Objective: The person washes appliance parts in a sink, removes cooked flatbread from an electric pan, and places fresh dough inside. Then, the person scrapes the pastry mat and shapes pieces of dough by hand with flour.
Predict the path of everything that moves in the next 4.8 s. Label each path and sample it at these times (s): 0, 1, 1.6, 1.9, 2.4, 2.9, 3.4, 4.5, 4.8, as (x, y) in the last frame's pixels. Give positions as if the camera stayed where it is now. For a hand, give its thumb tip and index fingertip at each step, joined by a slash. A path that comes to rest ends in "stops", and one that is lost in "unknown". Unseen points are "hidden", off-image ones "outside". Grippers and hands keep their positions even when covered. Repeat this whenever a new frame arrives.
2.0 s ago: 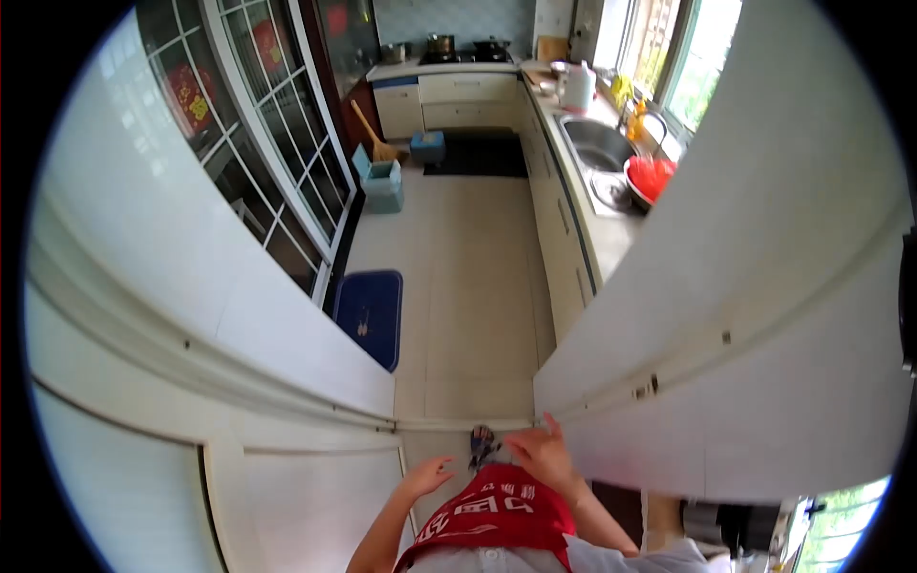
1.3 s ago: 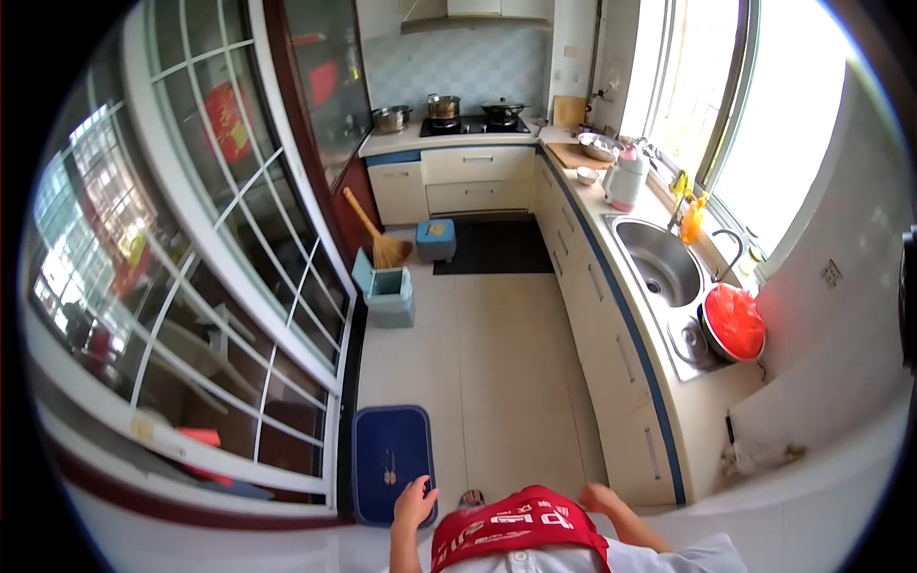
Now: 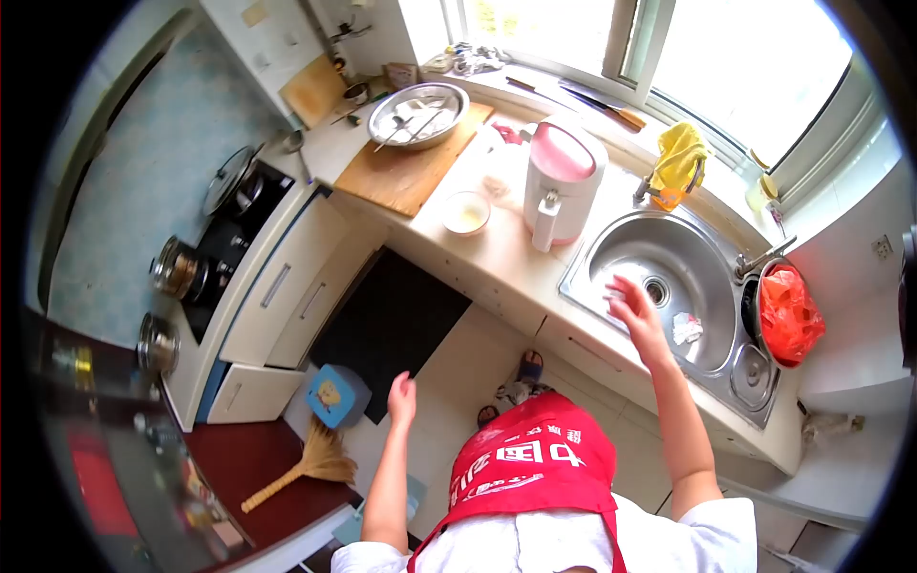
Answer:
white and pink soy milk maker head: (565, 152) (647, 118) (699, 265) (688, 280) (686, 285) (691, 288) stops
white soy milk maker jug: (557, 205) (551, 181) (560, 196) stops
small white and pink dishcloth: (688, 332) (688, 332) (688, 332) (693, 326) (702, 293) (719, 256) (690, 277) stops
metal faucet lever: (741, 262) (741, 262) (741, 262) (741, 262) (747, 255) (753, 248) hidden (750, 258) (750, 258)
left hand: (413, 381)/(407, 373) (551, 243)/(536, 223) (707, 244)/(709, 252) (706, 270)/(698, 270) (698, 280)/(694, 277) (703, 286)/(697, 284) (712, 283)/(708, 277) (704, 285)/(704, 283) (706, 308)/(707, 304)
right hand: (613, 302)/(615, 276) (665, 95)/(684, 87) (703, 275)/(716, 261) (698, 318)/(700, 313) (735, 285)/(733, 284) (742, 250)/(742, 249) (716, 278)/(712, 272) (733, 283)/(721, 272) (716, 272)/(704, 269)

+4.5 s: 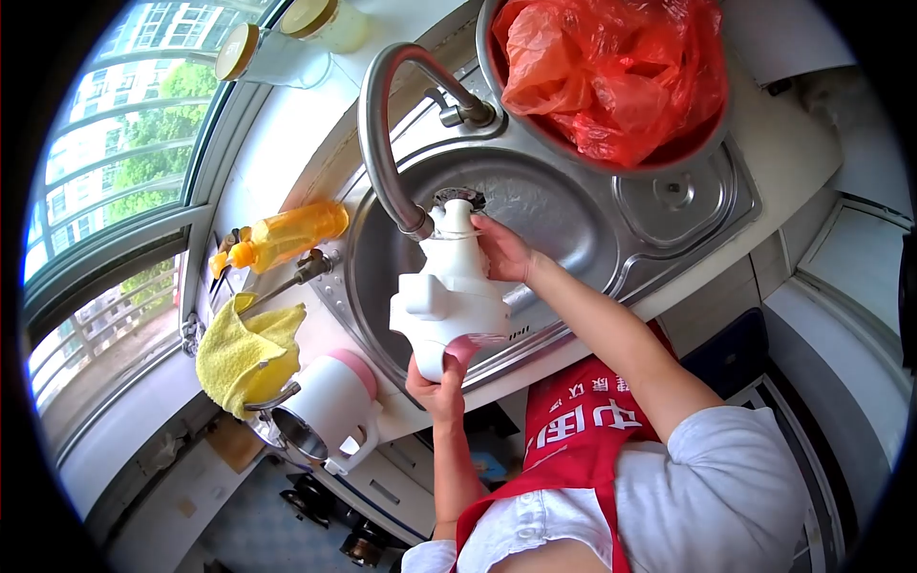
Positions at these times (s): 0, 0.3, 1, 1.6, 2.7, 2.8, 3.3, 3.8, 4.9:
white and pink soy milk maker head: (450, 298) (461, 299) (443, 306) (453, 303) (463, 320) stops
small white and pink dishcloth: (441, 220) (443, 220) (435, 243) (463, 224) (464, 213) (468, 204) (476, 196) (476, 214) (479, 198)
left hand: (444, 353)/(441, 347) (482, 361)/(477, 353) (484, 355)/(467, 349) (489, 355)/(474, 352) (500, 366)/(485, 365) (502, 366)/(488, 365) (498, 366)/(481, 370) (488, 360)/(468, 359) (492, 364)/(471, 364)
right hand: (476, 212)/(445, 228) (450, 208)/(438, 225) (454, 240)/(442, 238) (459, 224)/(446, 240) (470, 207)/(465, 197) (470, 201)/(470, 191) (486, 177)/(479, 182) (486, 208)/(471, 199) (498, 189)/(487, 181)

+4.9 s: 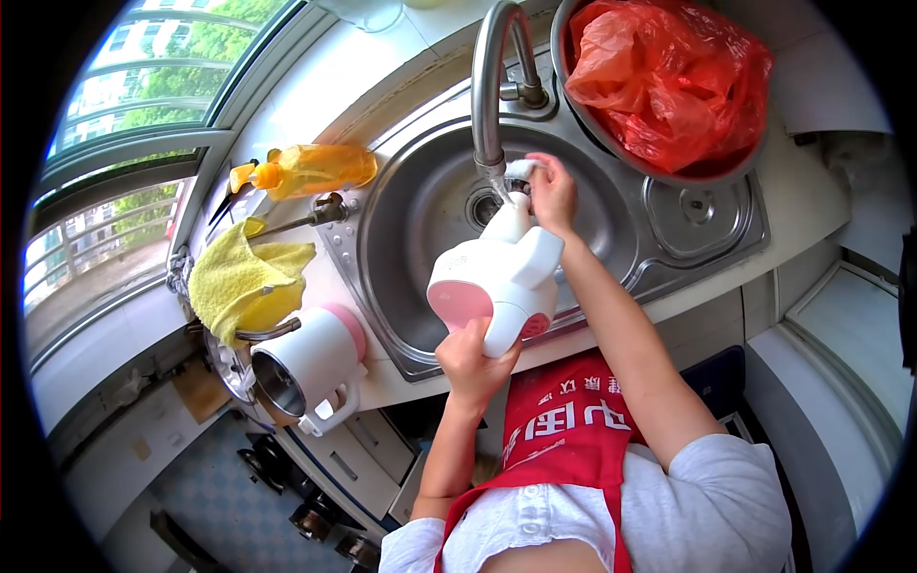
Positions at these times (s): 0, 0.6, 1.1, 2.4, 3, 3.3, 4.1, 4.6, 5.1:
white and pink soy milk maker head: (493, 282) (486, 288) (429, 297) (461, 305) (446, 297) (450, 295) (437, 296) (435, 298) (438, 288)
small white and pink dishcloth: (520, 172) (508, 189) (512, 190) (491, 193) (498, 183) (501, 181) (507, 178) (517, 166) (485, 179)
left hand: (514, 330)/(495, 325) (505, 341)/(505, 344) (425, 334)/(407, 338) (489, 359)/(490, 344) (469, 345)/(467, 349) (474, 341)/(471, 348) (457, 346)/(457, 360) (442, 340)/(440, 353) (457, 337)/(453, 349)
right hand: (537, 170)/(527, 160) (507, 192)/(504, 186) (519, 190)/(530, 189) (494, 188)/(486, 178) (503, 185)/(503, 181) (502, 185)/(499, 172) (499, 190)/(499, 167) (512, 164)/(508, 162) (500, 180)/(503, 171)

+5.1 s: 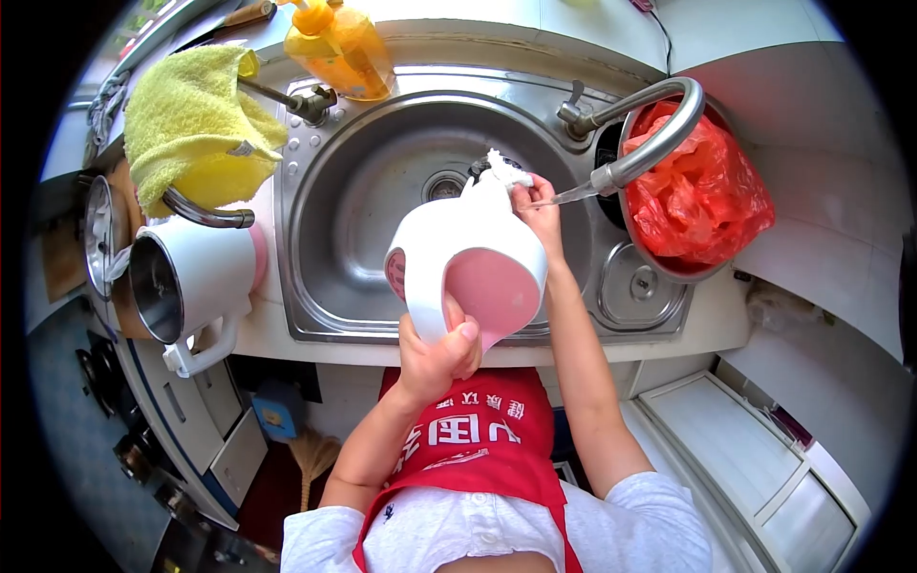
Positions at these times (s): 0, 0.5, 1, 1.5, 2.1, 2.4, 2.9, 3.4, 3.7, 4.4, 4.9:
white and pink soy milk maker head: (467, 261) (468, 263) (481, 272) (473, 285) (474, 297) (463, 293) (463, 298) (459, 296) (441, 286) (397, 283) (376, 319)
small white and pink dishcloth: (506, 172) (515, 188) (524, 174) (501, 178) (507, 181) (540, 173) (511, 205) (511, 181) (507, 204) (516, 200) (516, 200)
left hand: (470, 324)/(454, 335) (468, 331)/(449, 336) (487, 353)/(473, 363) (485, 374)/(482, 358) (490, 379)/(485, 359) (482, 375)/(474, 354) (463, 362)/(461, 358) (462, 355)/(460, 355) (455, 348)/(446, 335) (459, 325)/(436, 307) (279, 411)/(256, 408)
right hand: (524, 182)/(522, 174) (511, 192)/(513, 172) (539, 166)/(529, 172) (518, 184)/(509, 178) (511, 165)/(518, 182) (552, 145)/(530, 161) (503, 203)/(493, 190) (518, 170)/(508, 159) (510, 186)/(504, 182) (475, 306)/(459, 298) (389, 336)/(395, 324)

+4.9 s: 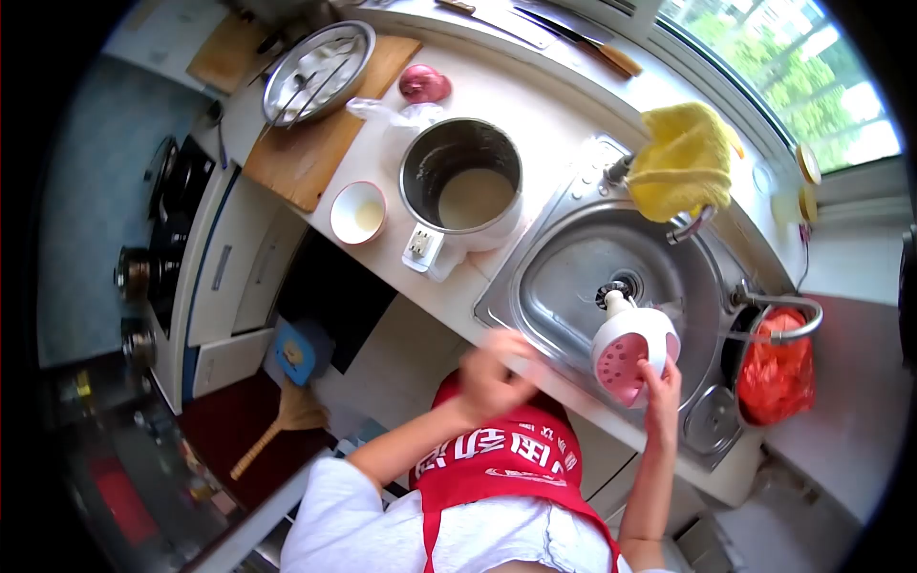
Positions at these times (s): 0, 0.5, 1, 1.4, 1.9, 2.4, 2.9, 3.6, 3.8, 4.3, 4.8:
white and pink soy milk maker head: (633, 345) (702, 461) (703, 528) (699, 526) (711, 521) (713, 519) (715, 515) (713, 517) (714, 516) (717, 500) (720, 496)
white soy milk maker jug: (461, 189) (490, 200) (671, 348) (675, 324) (676, 315) (666, 333) (673, 357) (697, 371) (701, 358) (691, 313) (696, 283)
left hand: (536, 366)/(528, 352) (460, 265)/(450, 254) (666, 376)/(663, 359) (684, 357)/(680, 341) (691, 348)/(685, 332) (689, 356)/(682, 342) (691, 369)/(685, 363) (702, 359)/(693, 359) (695, 366)/(695, 362) (673, 371)/(679, 357) (689, 340)/(688, 334)
right hand: (642, 360)/(641, 355) (706, 490)/(704, 485) (698, 553)/(695, 549) (695, 548)/(691, 546) (708, 544)/(704, 542) (710, 542)/(706, 540) (712, 541)/(707, 538) (711, 547)/(703, 544) (713, 547)/(705, 544) (722, 530)/(717, 527) (730, 529)/(722, 527)

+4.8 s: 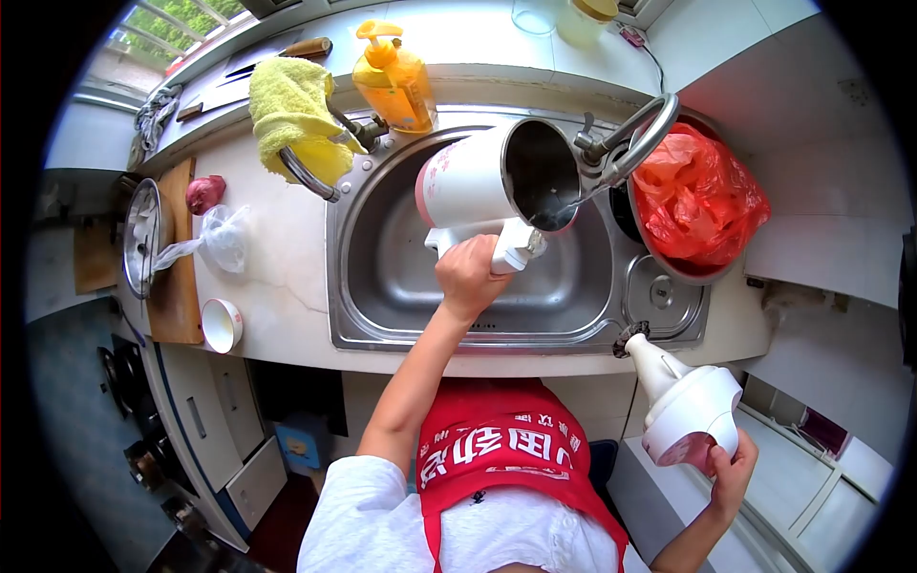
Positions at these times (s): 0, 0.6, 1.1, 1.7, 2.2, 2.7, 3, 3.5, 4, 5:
white and pink soy milk maker head: (685, 405) (692, 396) (683, 435) (673, 414) (675, 399) (680, 398) (684, 390) (686, 399) (584, 450) (192, 356)
white soy milk maker jug: (494, 182) (548, 217) (598, 218) (538, 210) (489, 208) (482, 249) (476, 253) (488, 248) (401, 305) (254, 360)
left hand: (511, 251)/(498, 247) (490, 251)/(485, 238) (521, 221)/(526, 189) (507, 274)/(501, 252) (504, 267)/(491, 251) (496, 294)/(484, 278) (490, 298)/(478, 282) (489, 297)/(476, 279) (382, 367)/(369, 353) (253, 375)/(241, 367)
right hand: (716, 446)/(714, 438) (715, 441)/(712, 435) (695, 485)/(700, 478) (698, 468)/(697, 465) (716, 457)/(711, 447) (720, 455)/(713, 444) (723, 449)/(718, 436) (724, 459)/(716, 444) outside/(673, 507) (157, 345)/(178, 335)

